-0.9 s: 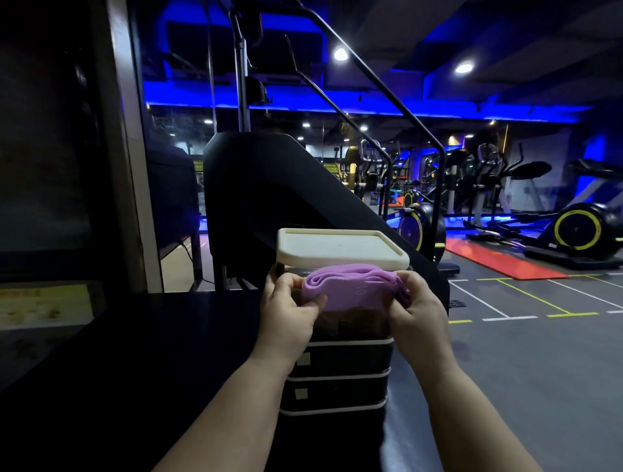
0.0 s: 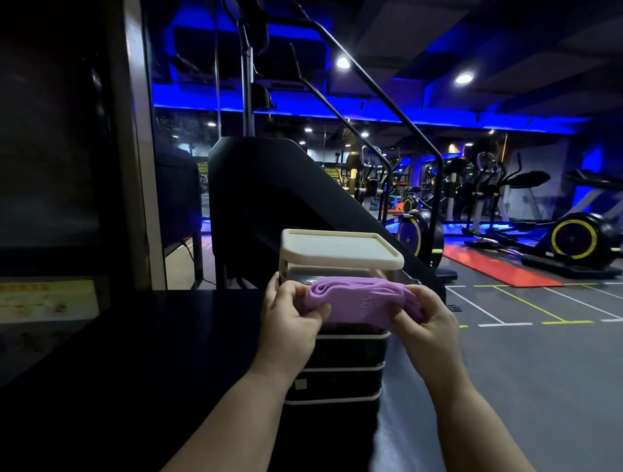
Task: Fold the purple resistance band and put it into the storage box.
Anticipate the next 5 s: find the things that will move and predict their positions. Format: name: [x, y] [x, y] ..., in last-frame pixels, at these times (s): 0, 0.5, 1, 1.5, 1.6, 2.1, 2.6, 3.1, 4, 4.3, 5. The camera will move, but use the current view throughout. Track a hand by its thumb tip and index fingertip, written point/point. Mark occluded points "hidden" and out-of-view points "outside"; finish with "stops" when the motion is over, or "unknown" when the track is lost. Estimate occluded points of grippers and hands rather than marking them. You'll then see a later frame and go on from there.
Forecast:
purple resistance band: [360, 300] [366, 279] [346, 264] [343, 275] [343, 277] [342, 282] [342, 296] [340, 292] hidden hidden hidden
translucent plastic drawer: [349, 308] [355, 304] [349, 302] [344, 304] [344, 304] [344, 304] [344, 301] [343, 296] [339, 281] stops
white storage box with drawers: [337, 327] [337, 327] [337, 327] [337, 327] [337, 327] [337, 327] [337, 327] [337, 327] [339, 313] [339, 313] [340, 307]
left hand: [326, 304]/[315, 295] [330, 282]/[316, 279] [311, 266]/[310, 235] [311, 272]/[316, 258] [311, 271]/[316, 263] [314, 266]/[316, 264] [330, 283]/[309, 265] [318, 291]/[276, 244] [311, 285]/[290, 265] [310, 295]/[284, 274] [315, 369]/[282, 325]
right hand: [391, 308]/[387, 293] [400, 288]/[400, 266] [378, 272]/[374, 234] [365, 274]/[365, 264] [369, 276]/[365, 267] [368, 271]/[369, 275] [379, 276]/[394, 263] [375, 288]/[403, 247] [370, 287]/[392, 268] [372, 295]/[392, 274] [345, 382]/[377, 322]

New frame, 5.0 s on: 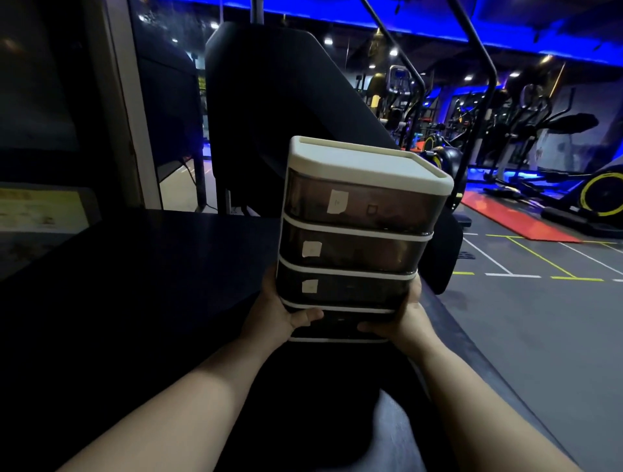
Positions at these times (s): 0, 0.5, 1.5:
translucent plastic drawer: [362, 206] [348, 190] [342, 180]
white storage box with drawers: [356, 243] [344, 224] [338, 208]
left hand: [321, 310]/[286, 258] [313, 281]/[277, 241] [309, 261]/[269, 230]
right hand: [355, 328]/[399, 264] [339, 295]/[381, 245] [339, 275]/[366, 245]

